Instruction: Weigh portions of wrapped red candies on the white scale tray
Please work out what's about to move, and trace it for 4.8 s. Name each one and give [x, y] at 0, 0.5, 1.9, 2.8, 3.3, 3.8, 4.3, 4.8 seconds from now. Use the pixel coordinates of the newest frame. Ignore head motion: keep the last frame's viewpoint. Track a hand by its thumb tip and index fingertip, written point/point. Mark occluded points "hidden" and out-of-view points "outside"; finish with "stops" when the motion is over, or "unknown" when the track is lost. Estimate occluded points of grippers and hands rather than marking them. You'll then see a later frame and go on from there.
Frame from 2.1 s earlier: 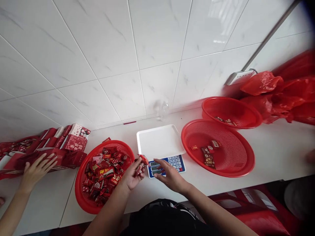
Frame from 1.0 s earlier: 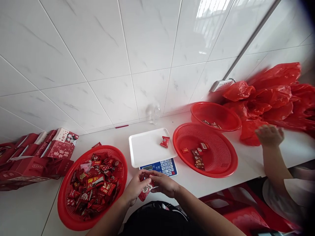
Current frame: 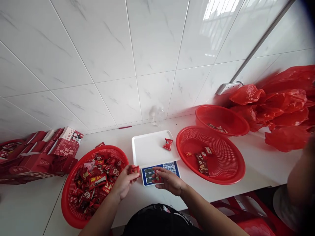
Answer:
tiny red and gold candy: [135, 169] [155, 147] [152, 142] stops
long red packet with gold lettering: hidden hidden hidden hidden hidden [112, 175] [140, 184] [143, 147]
left hand: [138, 173]/[135, 167] [150, 153]/[147, 148] [123, 171]/[122, 169] [120, 182]/[118, 171] [116, 178]/[118, 172] [112, 165]/[109, 160] [135, 164]/[134, 157] [134, 168]/[132, 162]
right hand: [156, 171]/[154, 170] [164, 167]/[163, 164] [158, 143]/[153, 140] [163, 155]/[159, 146] [171, 169]/[168, 164] [160, 174]/[158, 170] [144, 192]/[144, 189] [159, 157]/[157, 148]

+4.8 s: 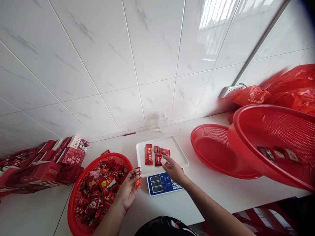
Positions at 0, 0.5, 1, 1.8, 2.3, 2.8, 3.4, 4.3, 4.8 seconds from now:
small red candy with flared ends: [158, 160] [158, 160] [155, 160] [197, 166] stops
oblong red wrapped candy: [165, 152] [165, 152] [165, 152] [165, 152] [165, 154] hidden hidden [205, 172] [205, 172]
long red packet with gold lettering: [149, 154] [149, 154] [149, 154] [149, 154] [149, 153] [159, 152] [181, 188] [189, 207] [178, 180]
small orange-red candy: [138, 183] [136, 188] [139, 192] [124, 190] [125, 195] [123, 191] [136, 179] [156, 166] [168, 157]
dark red candy with white print: [136, 171] [133, 177] [138, 179] [118, 183] [120, 190] [117, 184] [129, 170] [147, 155] [151, 160]
left hand: [139, 176]/[137, 170] [137, 181]/[135, 176] [141, 182]/[138, 176] [124, 182]/[120, 179] [123, 189]/[122, 184] [122, 182]/[119, 178] [134, 169]/[132, 165] [153, 159]/[150, 154] [146, 171]/[146, 166]
right hand: [164, 164]/[162, 155] [190, 167]/[191, 158] [155, 163]/[154, 155] [175, 152]/[177, 145] [148, 154]/[149, 150] [162, 152]/[158, 150] [205, 155]/[205, 151] [196, 216]/[187, 203] [178, 181]/[174, 170]

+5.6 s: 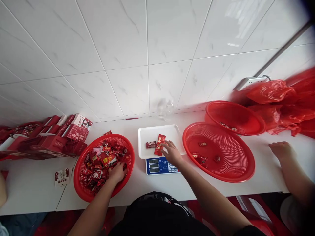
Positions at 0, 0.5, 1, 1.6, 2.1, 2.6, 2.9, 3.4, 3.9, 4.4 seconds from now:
long red packet with gold lettering: [160, 145] [160, 145] [159, 141] [209, 152] [212, 153] stops
dark red candy with white print: [151, 144] [151, 144] [151, 144] [151, 144] [151, 144] [152, 145] [157, 142] [155, 140] stops
red candy with white lettering: hidden [120, 161] [121, 161] [124, 155] [157, 152] [164, 146] [163, 142] stops
small red rectangular candy: hidden hidden hidden hidden [145, 159] [159, 150] stops
left hand: [125, 168]/[125, 163] [120, 162]/[121, 165] [122, 162]/[122, 164] [124, 155]/[123, 157] [149, 155]/[150, 155] [156, 150]/[151, 142] [158, 145]/[157, 139] [122, 158]/[122, 152] [124, 154]/[124, 154] [150, 140]/[149, 140]
right hand: [162, 150]/[160, 144] [160, 156]/[158, 151] [160, 150]/[157, 145] [207, 151]/[206, 147] [157, 155]/[155, 152] [165, 149]/[165, 141] [166, 145]/[163, 138] [175, 163]/[174, 159] [169, 164]/[167, 160] [166, 164]/[163, 160]

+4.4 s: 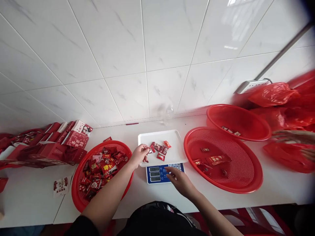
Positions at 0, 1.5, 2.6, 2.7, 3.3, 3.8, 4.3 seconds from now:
maroon wrapped candy: [147, 153] [154, 152] [154, 152] [154, 152] [154, 152] [154, 152] [153, 143]
left hand: [150, 148]/[149, 147] [123, 167]/[123, 157] [160, 151]/[161, 143] [160, 154]/[161, 145] [146, 160]/[144, 150] [135, 178]/[130, 164] [135, 182]/[131, 165]
right hand: [167, 174]/[164, 169] [165, 181]/[161, 176] [169, 184]/[164, 176] [171, 178]/[166, 170] [156, 142]/[159, 134] [159, 152]/[159, 146] [155, 150]/[153, 147]

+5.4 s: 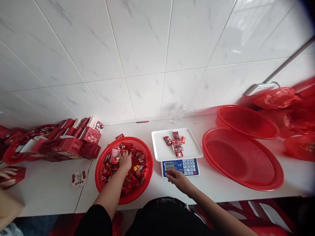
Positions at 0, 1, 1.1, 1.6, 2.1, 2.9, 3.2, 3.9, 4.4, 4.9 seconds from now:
red candy with white lettering: [178, 148] [178, 148] [178, 148] [191, 144] [210, 138] [248, 153] stops
maroon wrapped candy: [168, 140] [168, 140] [168, 140] [168, 140] [168, 140] [168, 140] [168, 140] [167, 140] [192, 134] [243, 150]
red patterned candy: [177, 142] [177, 142] [177, 142] [177, 142] [177, 142] [178, 142] [205, 139] [217, 149] stops
bright red candy with yellow mark: hidden [170, 148] [175, 150] [175, 152] stops
left hand: [130, 159]/[132, 154] [171, 150]/[169, 145] [168, 151]/[167, 147] [153, 175]/[147, 166] [152, 173]/[148, 163] [152, 174]/[148, 164] [151, 173]/[148, 164] [152, 174]/[148, 165] [152, 174]/[148, 164] [154, 174]/[149, 164]
right hand: [166, 175]/[164, 173] [182, 169]/[178, 166] [185, 164]/[181, 160] [179, 152]/[175, 146] [206, 142]/[201, 139] [179, 142]/[177, 140] [204, 140]/[203, 138] [168, 139]/[169, 133] [193, 137]/[191, 133] [177, 153]/[173, 148]

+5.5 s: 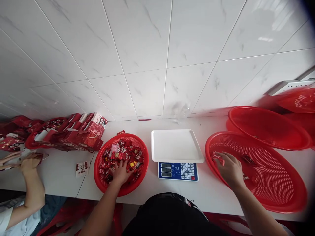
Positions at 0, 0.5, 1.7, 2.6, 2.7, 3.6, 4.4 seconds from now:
bright red candy with yellow mark: [220, 160] [224, 169] stops
red and white wrapped candy: hidden hidden [167, 172] [180, 152] stops
dark red candy with white lettering: hidden hidden [164, 180] [170, 165] [172, 153] [170, 143] [170, 143]
left hand: [132, 169]/[127, 160] [125, 160]/[125, 155] [166, 163]/[164, 161] [168, 168]/[165, 157] [163, 164]/[160, 157] [134, 175]/[131, 166] [127, 154]/[125, 153]
right hand: [215, 158]/[213, 154] [186, 163]/[183, 160] [173, 161]/[172, 156] [169, 167]/[168, 162] [172, 155]/[171, 152] [179, 158]/[177, 149] [182, 168]/[178, 162]

